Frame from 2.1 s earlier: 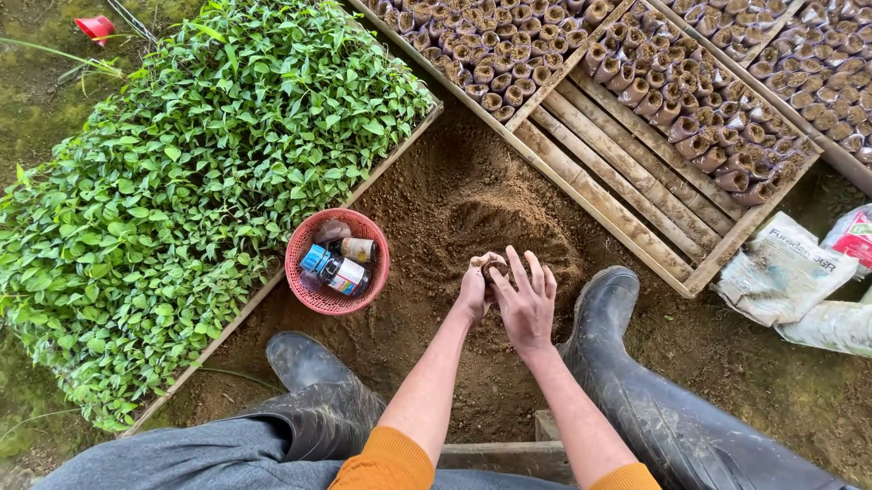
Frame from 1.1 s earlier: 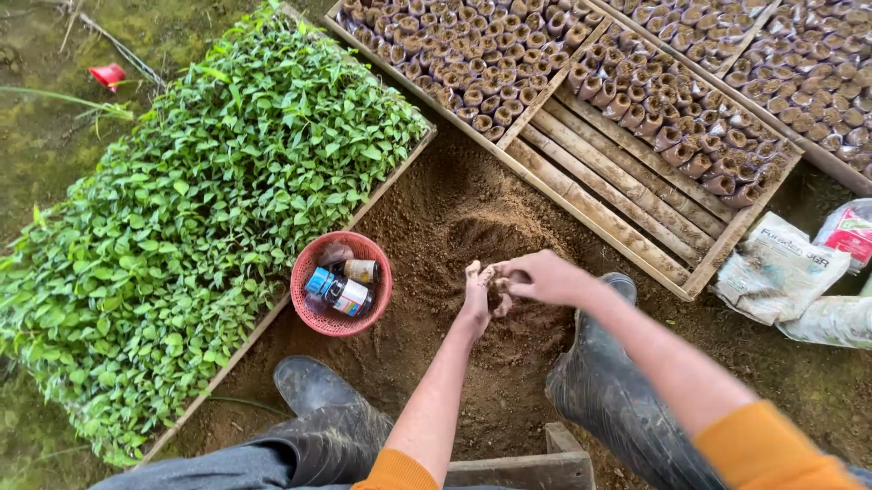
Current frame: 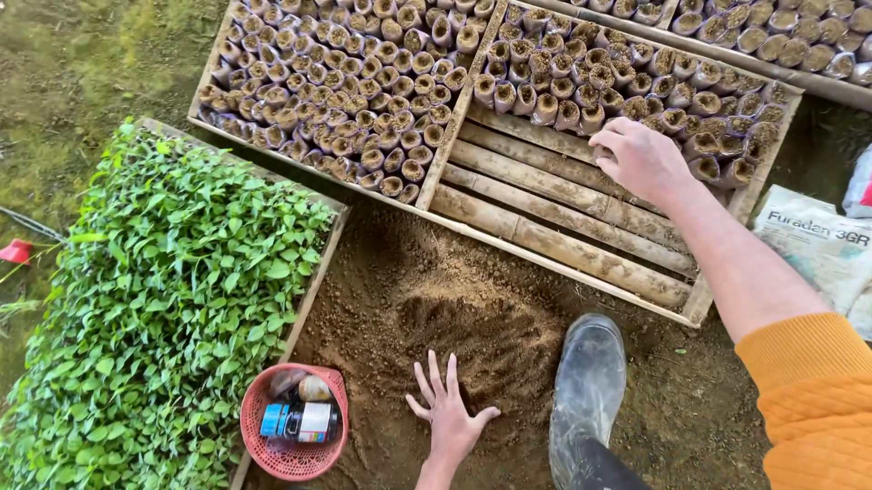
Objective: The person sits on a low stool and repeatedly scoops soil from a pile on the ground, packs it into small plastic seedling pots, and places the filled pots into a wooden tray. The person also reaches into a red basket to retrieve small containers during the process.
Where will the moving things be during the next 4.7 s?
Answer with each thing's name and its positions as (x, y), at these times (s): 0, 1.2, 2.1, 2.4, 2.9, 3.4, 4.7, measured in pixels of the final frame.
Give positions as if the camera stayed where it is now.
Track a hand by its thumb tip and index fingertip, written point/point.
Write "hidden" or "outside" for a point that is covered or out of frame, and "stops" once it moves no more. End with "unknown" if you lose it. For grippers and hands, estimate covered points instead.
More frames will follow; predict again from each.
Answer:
left hand: (500, 411)/(451, 355) (498, 409)/(449, 355) (459, 462)/(437, 423) (443, 461)/(448, 456) (377, 421)/(433, 400) outside/(411, 459) outside
right hand: (596, 157)/(592, 144) (583, 154)/(599, 138) (522, 450)/(511, 404) outside/(498, 425) outside/(419, 485) (424, 430)/(416, 414) (246, 475)/(254, 475)

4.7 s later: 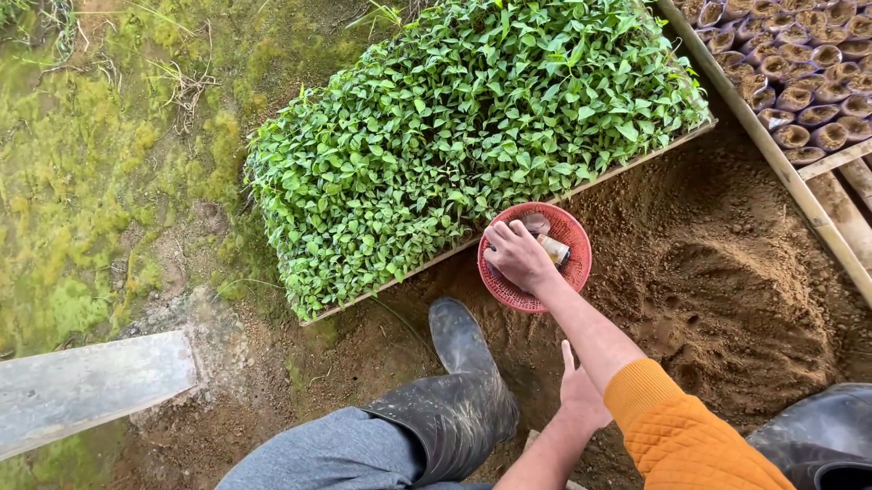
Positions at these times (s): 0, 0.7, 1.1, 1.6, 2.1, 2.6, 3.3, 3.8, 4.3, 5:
small plastic seedling bag: hidden hidden (494, 251) (640, 273) (757, 329) (768, 341) (769, 327) (763, 327) (775, 325) (747, 329)
left hand: (622, 391)/(620, 355) (629, 390)/(623, 352) (623, 393)/(623, 352) (639, 310)/(649, 312) (754, 319)/(755, 318) (783, 331)/(773, 336) (767, 334)/(764, 335) (746, 298)/(739, 318) (709, 283)/(725, 299) (745, 317)/(723, 297)
right hand: (495, 248)/(498, 254) (502, 257)/(499, 258) (489, 252)/(495, 248) (646, 283)/(653, 251) (733, 345)/(750, 317) (777, 341)/(770, 335) (791, 321)/(787, 308) (788, 321)/(785, 318) (800, 321)/(797, 320) (760, 324)/(757, 323)

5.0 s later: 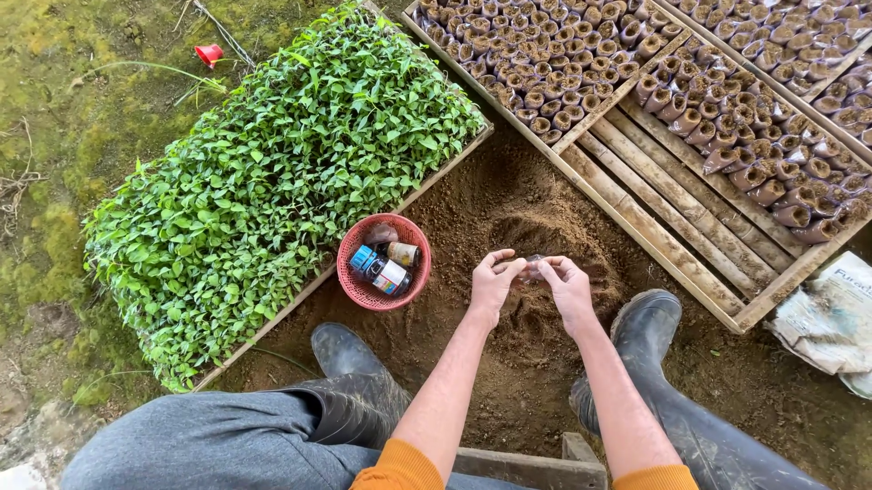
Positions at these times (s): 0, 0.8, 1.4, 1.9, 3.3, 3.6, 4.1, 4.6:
small plastic seedling bag: (531, 269) (526, 263) (493, 271) (500, 286) (472, 292) (494, 285) (489, 281) (476, 278)
left hand: (525, 261)/(513, 252) (519, 258)/(512, 245) (506, 269)/(499, 244) (511, 321)/(501, 303) (486, 330)/(476, 318) (506, 320)/(500, 303) (493, 310)/(495, 303) (480, 305)/(481, 299)
right hand: (536, 262)/(535, 263) (528, 266)/(529, 255) (504, 318)/(502, 280) (532, 306)/(529, 291) (502, 299)/(492, 292) (497, 283)/(493, 271) (510, 317)/(540, 313) (490, 295)/(490, 273)

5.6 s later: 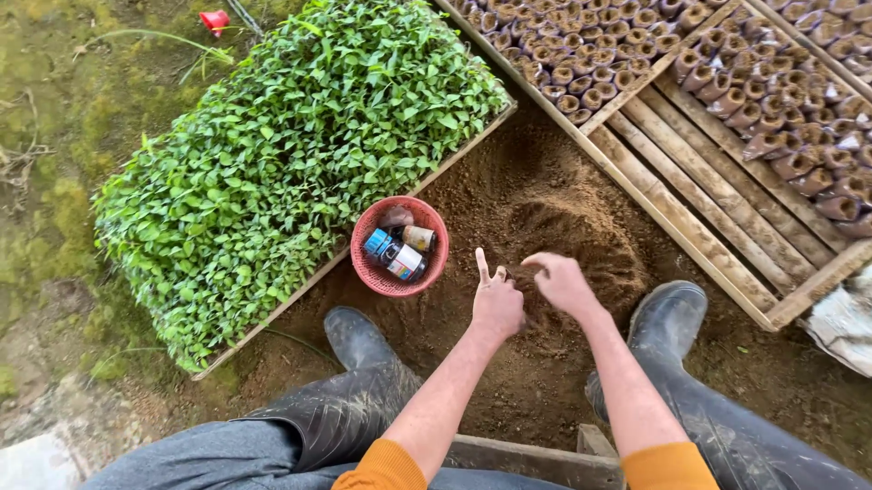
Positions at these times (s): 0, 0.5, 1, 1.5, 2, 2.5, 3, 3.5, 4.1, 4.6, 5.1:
small plastic seedling bag: (507, 278) (483, 278) (520, 282) (521, 280) (487, 267) (488, 269) (514, 271) (497, 279) (507, 279) (529, 280) (527, 283)
left hand: (522, 315)/(512, 301) (499, 309)/(489, 298) (529, 310)/(521, 300) (524, 308)/(523, 302) (497, 289)/(498, 287) (495, 292)/(496, 290) (514, 292)/(523, 280) (508, 309)/(502, 299) (514, 306)/(510, 300) (525, 307)/(533, 298) (526, 311)/(529, 303)
right hand: (540, 278)/(521, 268) (508, 285)/(507, 274) (549, 297)/(539, 291) (548, 276)/(540, 260) (512, 286)/(541, 272) (496, 285)/(495, 258) (519, 276)/(509, 257) (521, 266)/(522, 244) (545, 294)/(533, 284) (542, 281)/(526, 272) (537, 291)/(530, 285)

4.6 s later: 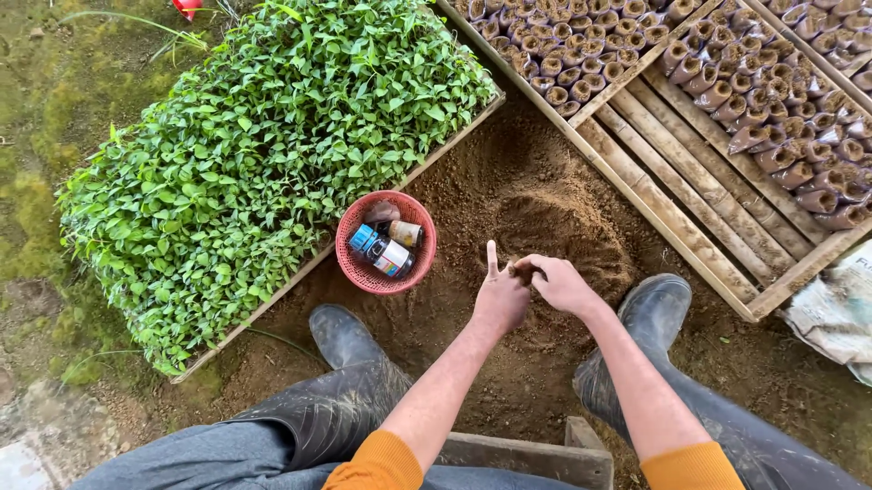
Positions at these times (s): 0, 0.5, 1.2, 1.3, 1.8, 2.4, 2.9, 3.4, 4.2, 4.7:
small plastic seedling bag: (519, 274) (516, 277) (502, 266) (495, 261) (472, 263) (491, 265) (513, 265) (516, 273) (506, 269) (484, 263)
left hand: (515, 301)/(523, 292) (516, 305)/(519, 296) (493, 246)/(511, 253) (488, 244)/(504, 251) (468, 244)/(481, 252) (491, 247)/(501, 256) (511, 246)/(524, 253) (515, 252)/(525, 264) (506, 252)/(520, 259) (478, 247)/(487, 255)
right hand: (532, 275)/(516, 266) (527, 284)/(519, 278) (523, 263)/(527, 241) (547, 272)/(569, 252) (510, 264)/(530, 246) (497, 255)/(494, 249) (533, 281)/(515, 265) (516, 275)/(519, 263) (535, 275)/(513, 264) (521, 271)/(531, 248)

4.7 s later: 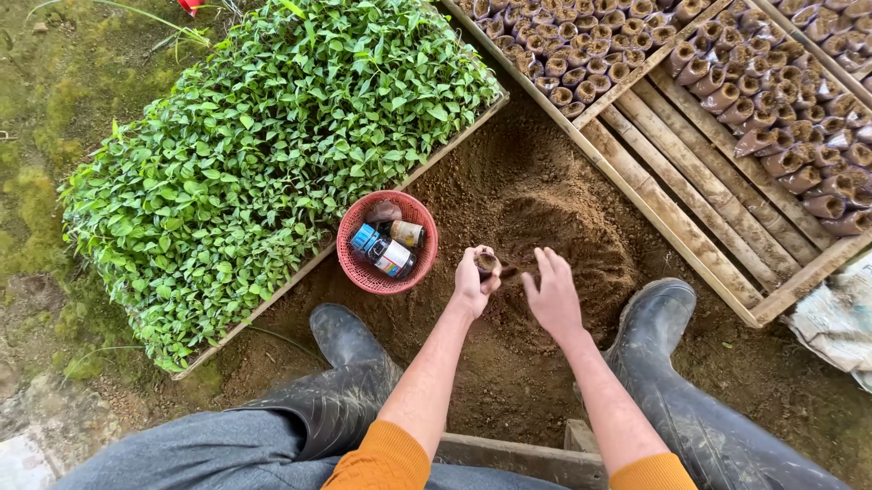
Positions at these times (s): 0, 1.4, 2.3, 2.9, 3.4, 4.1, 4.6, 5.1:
small plastic seedling bag: (486, 264) (505, 273) (505, 273) (495, 265) (467, 271) (519, 271) (521, 273) (491, 267)
left hand: (480, 248)/(489, 256) (510, 258)/(511, 279) (512, 261)/(513, 277) (493, 250)/(505, 259) (465, 255)/(477, 262) (520, 249)/(530, 262) (517, 257)/(530, 270) (488, 253)/(501, 261)
right hand: (523, 273)/(534, 251) (525, 287)/(510, 276) (512, 287)/(517, 283) (532, 272)/(512, 246) (508, 274)/(496, 272) (539, 285)/(522, 259) (544, 287)/(521, 264) (537, 291)/(548, 264)

